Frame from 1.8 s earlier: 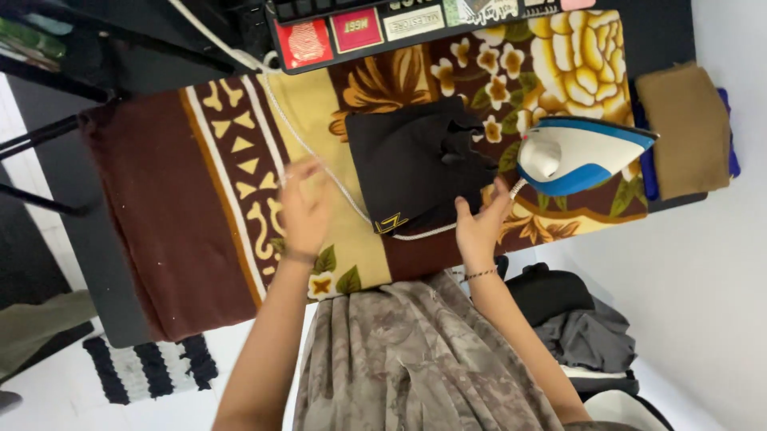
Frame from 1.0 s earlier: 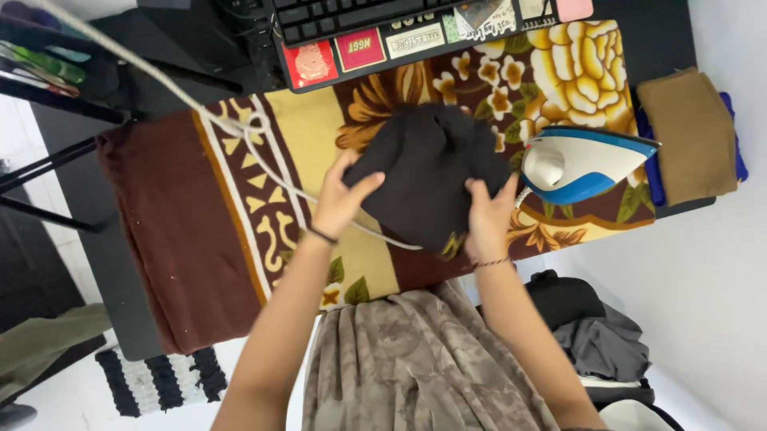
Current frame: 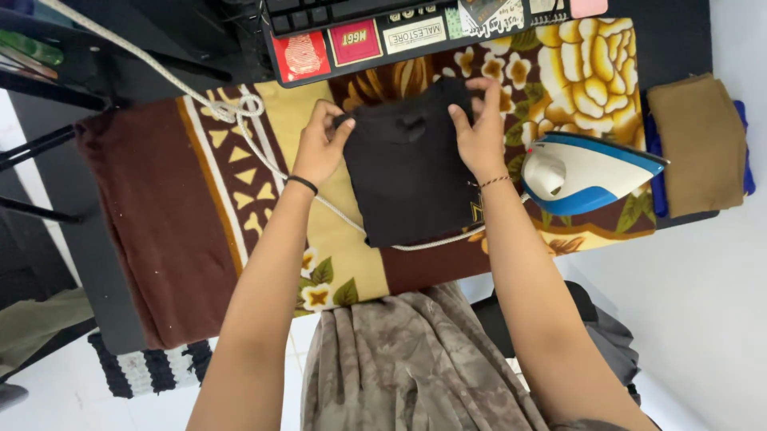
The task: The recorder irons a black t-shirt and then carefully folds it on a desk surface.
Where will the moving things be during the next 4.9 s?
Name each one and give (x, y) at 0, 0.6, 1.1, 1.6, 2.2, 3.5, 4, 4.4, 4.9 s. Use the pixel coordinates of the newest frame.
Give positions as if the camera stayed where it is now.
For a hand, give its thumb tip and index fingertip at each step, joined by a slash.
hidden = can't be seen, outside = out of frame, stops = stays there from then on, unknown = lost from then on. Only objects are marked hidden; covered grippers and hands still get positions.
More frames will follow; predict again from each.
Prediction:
black t-shirt: (411, 168) (412, 171) (409, 167) (404, 168) (404, 179) (394, 201) stops
blue and white iron: (587, 172) (587, 172) (587, 172) (587, 172) (587, 172) (488, 215) (372, 198) (378, 209) (429, 222)
left hand: (356, 129)/(346, 123) (360, 136)/(339, 105) (357, 137)/(337, 108) (369, 205)/(333, 180) (373, 237)/(363, 238) (332, 321)/(327, 311) (312, 315)/(310, 307) (330, 254)/(325, 247) (394, 206)/(380, 174)
right hand: (444, 112)/(462, 91) (452, 130)/(479, 85) (450, 96)/(476, 68) (468, 192)/(482, 176) (470, 208)/(480, 209) (495, 212)/(491, 215) (371, 180)/(381, 182) (379, 196)/(393, 197) (431, 212)/(444, 213)

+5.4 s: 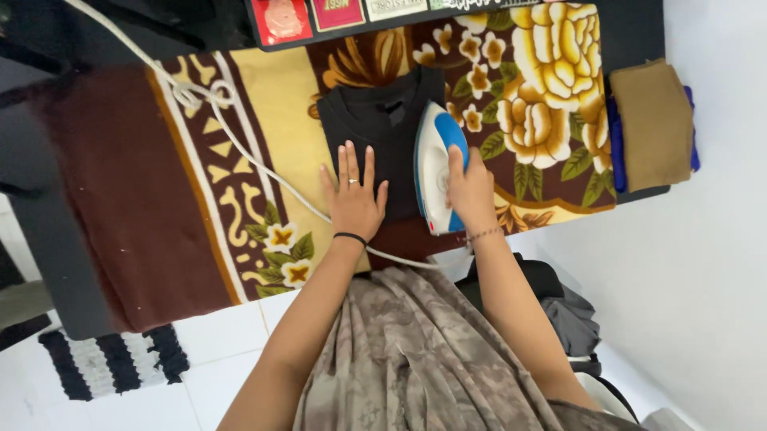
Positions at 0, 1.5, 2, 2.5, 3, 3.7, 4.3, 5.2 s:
blue and white iron: (441, 165) (403, 165) (374, 179) (371, 173) (456, 182) (386, 130) (227, 123) (226, 128)
left hand: (384, 182)/(368, 147) (365, 202)/(354, 177) (341, 223)/(340, 227) (335, 242)/(330, 245) (328, 253)/(318, 263) (118, 256)/(119, 284) (115, 257)/(112, 264) (226, 159)/(194, 134)
right hand: (452, 153)/(454, 167) (406, 155)/(416, 155) (374, 169)/(387, 168) (367, 169)/(388, 166) (464, 167)/(469, 176) (343, 189)/(341, 168) (188, 168)/(210, 163) (420, 198)/(416, 197)

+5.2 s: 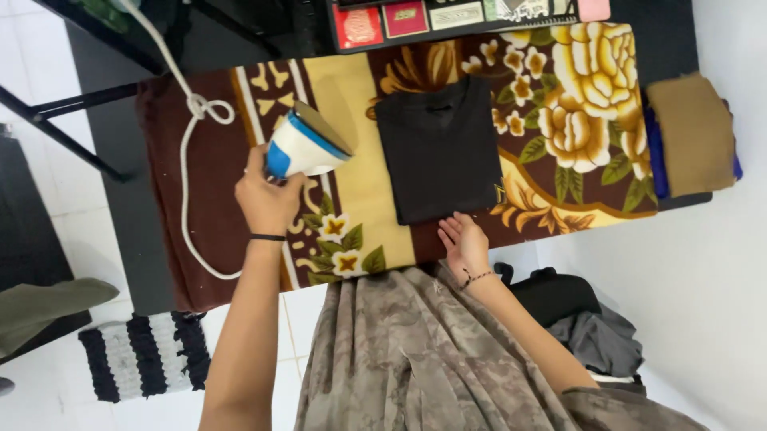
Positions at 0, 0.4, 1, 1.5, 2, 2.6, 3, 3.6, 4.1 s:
black t-shirt: (439, 153) (444, 150) (613, 147) (548, 145) (548, 145) (548, 145) (548, 145) (600, 88) (709, 121)
blue and white iron: (306, 144) (307, 167) (310, 170) (260, 167) stops
folded tan and blue clothes: (692, 136) (692, 136) (692, 136) (692, 136) (708, 143) (580, 123) (555, 135) (550, 134) outside
left hand: (301, 171)/(277, 148) (294, 191)/(274, 169) (300, 199)/(259, 163) (270, 293)/(241, 290) (511, 201)/(516, 185) (507, 116)/(512, 136) (526, 153)/(491, 143) (517, 152)/(478, 148) (461, 172)/(443, 168)
right hand: (460, 214)/(454, 213) (468, 185)/(470, 175) (620, 156)/(627, 135) (624, 239)/(617, 241) (714, 167)/(702, 162) (587, 170)/(570, 158) (584, 181)/(582, 176) (549, 171)/(552, 164) outside/(756, 101)

